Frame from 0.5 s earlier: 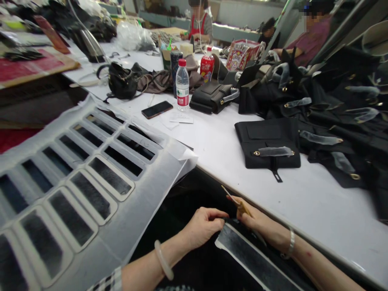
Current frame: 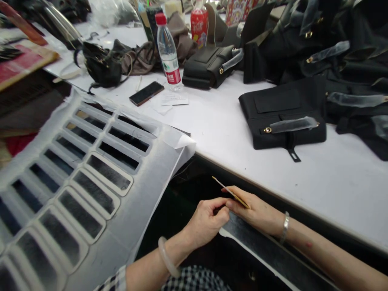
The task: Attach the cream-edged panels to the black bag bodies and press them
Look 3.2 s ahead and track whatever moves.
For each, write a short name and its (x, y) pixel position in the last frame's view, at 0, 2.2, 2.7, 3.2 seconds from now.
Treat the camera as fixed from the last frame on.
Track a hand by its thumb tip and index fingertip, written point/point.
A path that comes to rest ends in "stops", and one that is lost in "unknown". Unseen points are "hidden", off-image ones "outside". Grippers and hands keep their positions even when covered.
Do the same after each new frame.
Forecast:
black bag body with cream-edged base: (261, 255) (279, 273) stops
yellow scraper with taped handle: (234, 196) (218, 256) (219, 252) (222, 252)
right hand: (226, 205)/(220, 197) (217, 238)/(200, 229) (220, 233)/(201, 224) (223, 236)/(201, 232)

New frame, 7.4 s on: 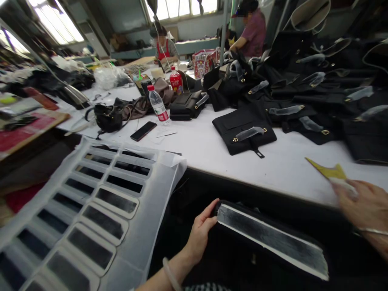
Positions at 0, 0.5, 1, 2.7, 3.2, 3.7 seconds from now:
black bag body with cream-edged base: (268, 245) (267, 242) (269, 241) (300, 246) (279, 238) (260, 232)
right hand: (334, 188)/(348, 181) (324, 241)/(314, 232) (324, 238)/(312, 233) (317, 241)/(310, 232) unknown

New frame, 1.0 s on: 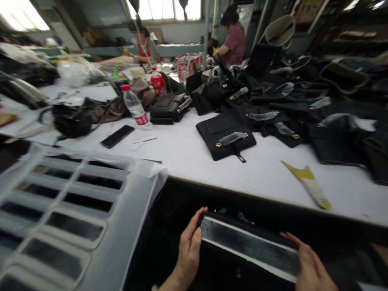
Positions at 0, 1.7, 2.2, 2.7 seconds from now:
black bag body with cream-edged base: (249, 251) (276, 251) (257, 247) (240, 242)

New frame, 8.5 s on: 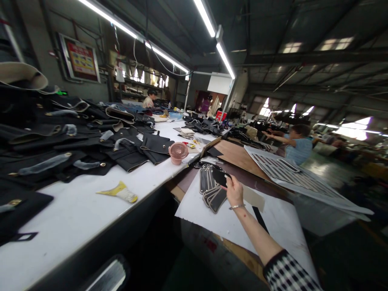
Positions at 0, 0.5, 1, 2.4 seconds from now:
black panel with four white tabs: (219, 176) outside outside outside
right hand: (225, 175)/(225, 174) outside (116, 267)/(128, 272) (109, 259)/(127, 265)

